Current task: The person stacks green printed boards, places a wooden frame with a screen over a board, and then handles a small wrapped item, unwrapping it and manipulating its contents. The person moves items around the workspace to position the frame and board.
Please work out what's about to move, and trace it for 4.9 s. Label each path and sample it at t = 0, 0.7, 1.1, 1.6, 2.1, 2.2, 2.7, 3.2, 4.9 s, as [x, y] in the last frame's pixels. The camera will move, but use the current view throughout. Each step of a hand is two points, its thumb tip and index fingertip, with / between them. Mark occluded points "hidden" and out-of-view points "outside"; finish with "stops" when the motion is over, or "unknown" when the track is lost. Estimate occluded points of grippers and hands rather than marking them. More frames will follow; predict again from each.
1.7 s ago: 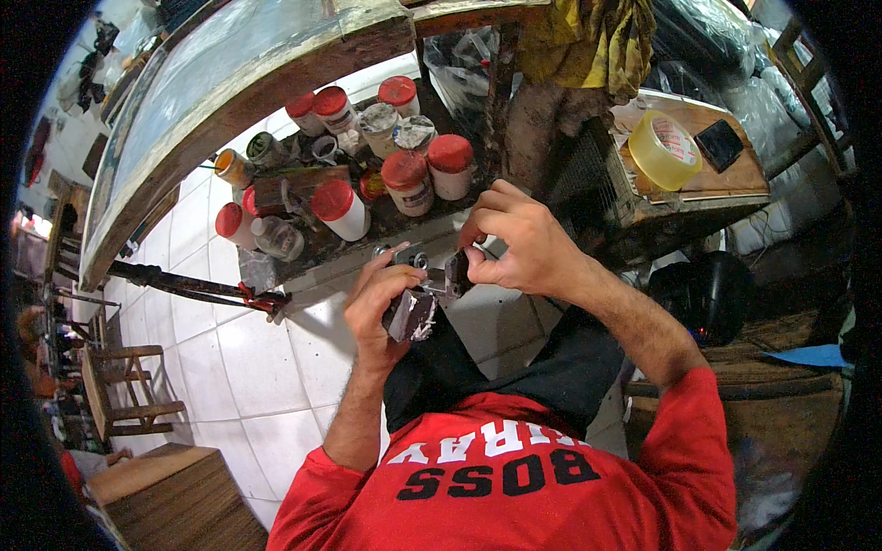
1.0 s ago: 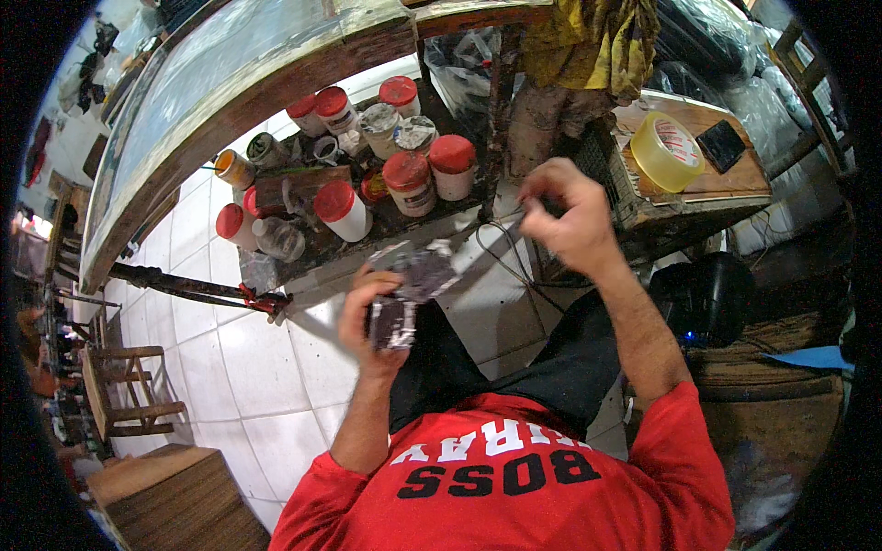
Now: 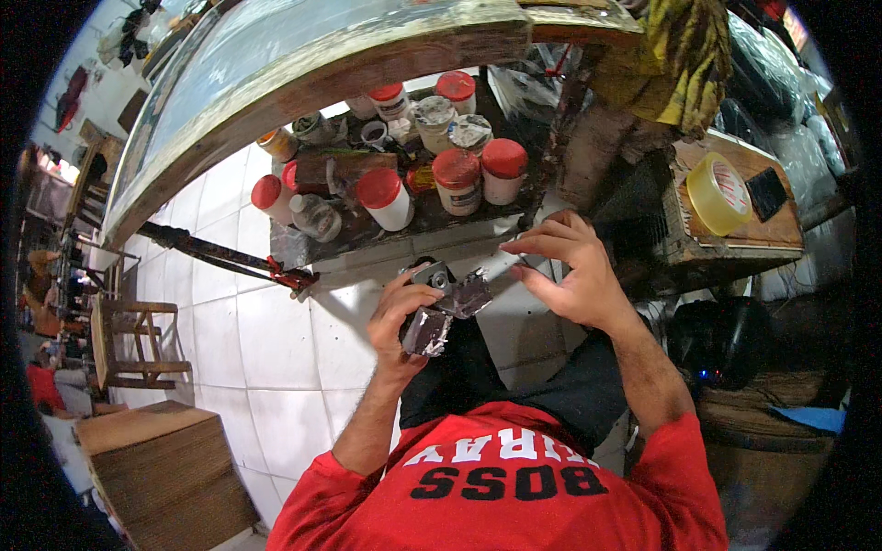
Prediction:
metal clamp with foil-edged dark pads: [444, 306] [330, 313] [285, 387] [280, 372] [305, 278] [305, 279] [318, 298] [319, 298] [314, 327]
white cloth rag: [401, 129] hidden hidden hidden [374, 203] [309, 215] [322, 258] [330, 247] [302, 283]
left hand: [443, 317]/[429, 300] [329, 325]/[320, 309] [289, 398]/[276, 389] [283, 377]/[271, 371] [309, 286]/[289, 277] [314, 285]/[293, 273] [320, 303]/[304, 282] [313, 299]/[294, 286] [307, 328]/[294, 317]
right hand: [526, 272]/[513, 249] [439, 165]/[438, 157] [436, 147]/[439, 137] [439, 144]/[442, 132] [394, 184]/[390, 166] [351, 224]/[344, 205] [354, 266]/[355, 247] [351, 245]/[359, 228] [338, 284]/[324, 283]

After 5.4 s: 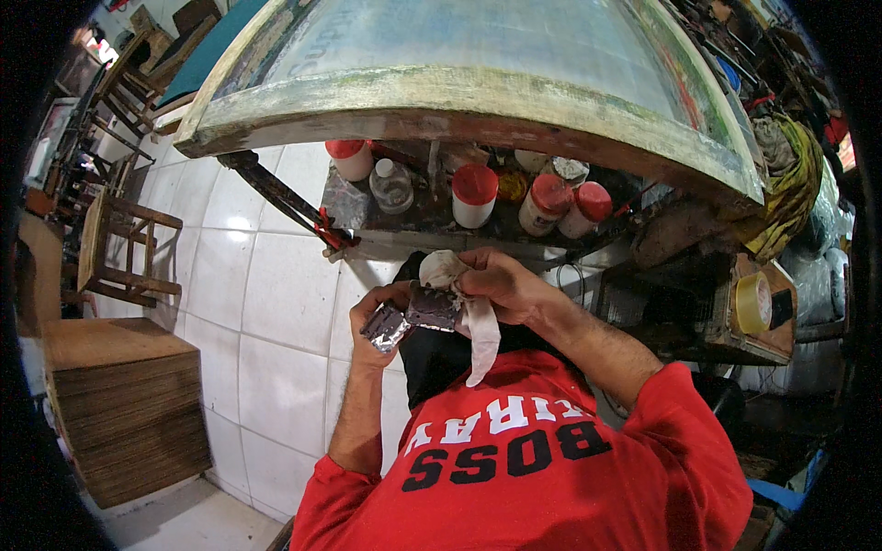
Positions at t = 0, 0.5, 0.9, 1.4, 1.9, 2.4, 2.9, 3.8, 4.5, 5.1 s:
metal clamp with foil-edged dark pads: [411, 315] [362, 285] [401, 296] [434, 320] [432, 326] [408, 320] [409, 317] [460, 338] [492, 330] [649, 544]
white cloth rag: [462, 289] [548, 199] [564, 182] [564, 182] [564, 182] [564, 182] [564, 182] [564, 182] [564, 182] hidden
left hand: [406, 314]/[401, 299] [378, 288]/[362, 275] [402, 299]/[386, 281] [428, 321]/[418, 304] [425, 328]/[416, 313] [402, 321]/[393, 309] [405, 317]/[396, 301] [460, 345]/[454, 317] [503, 318]/[503, 310] [693, 517]/[679, 489]
right hand: [452, 279]/[434, 272] [563, 180]/[564, 163] [494, 238]/[483, 227] [490, 307]/[476, 287] [494, 292]/[484, 285] [488, 294]/[471, 274] [484, 300]/[464, 276] [501, 329]/[495, 311] [525, 317]/[520, 292] [753, 506]/[740, 499]

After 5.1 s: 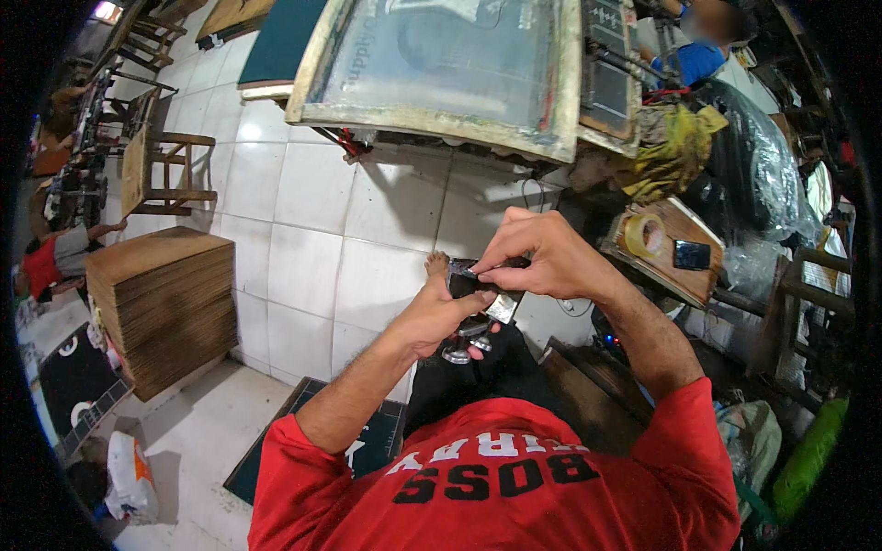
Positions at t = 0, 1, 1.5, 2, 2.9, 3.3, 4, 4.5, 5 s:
metal clamp with foil-edged dark pads: [475, 303] [570, 234] [477, 11] outside outside outside [332, 6] [409, 29] [459, 6]
left hand: [493, 293]/[496, 285] [558, 285]/[579, 212] [498, 92]/outside [564, 23]/outside [517, 60]/outside [457, 6]/outside [346, 89]/outside [425, 70]/[431, 26] [475, 60]/[527, 30]
right hand: [498, 279]/[485, 267] [643, 384]/[684, 335] [507, 83]/[558, 37] [605, 9]/outside [628, 17]/[615, 11] [465, 40]/outside [367, 43]/[382, 64] [584, 2]/outside [760, 87]/[750, 69]

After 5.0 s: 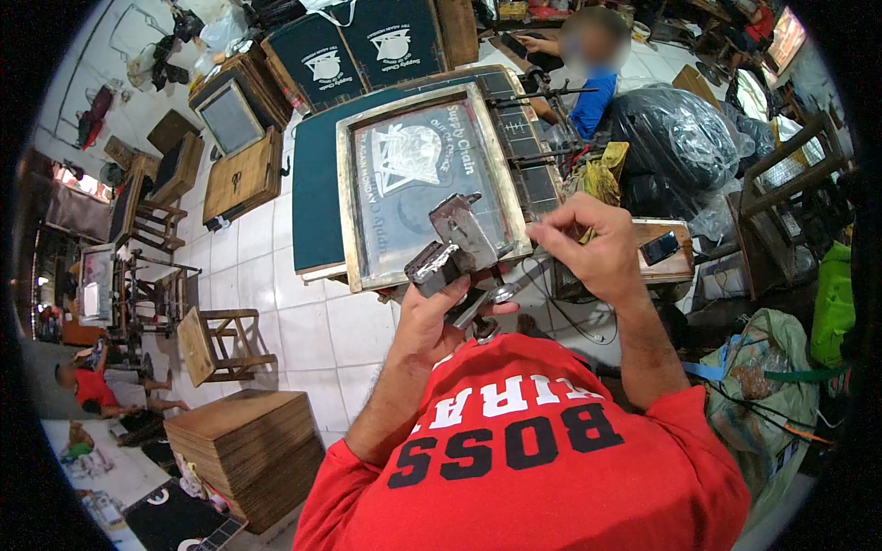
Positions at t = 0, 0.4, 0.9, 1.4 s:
metal clamp with foil-edged dark pads: [452, 256] [457, 250] [460, 256] [470, 259]
left hand: [465, 277]/[473, 250] [466, 283]/[472, 253] [474, 294]/[457, 248] [481, 297]/[462, 251]
right hand: [548, 227]/[542, 223] [492, 285]/[495, 260] [481, 286]/[482, 249] [493, 285]/[496, 248]

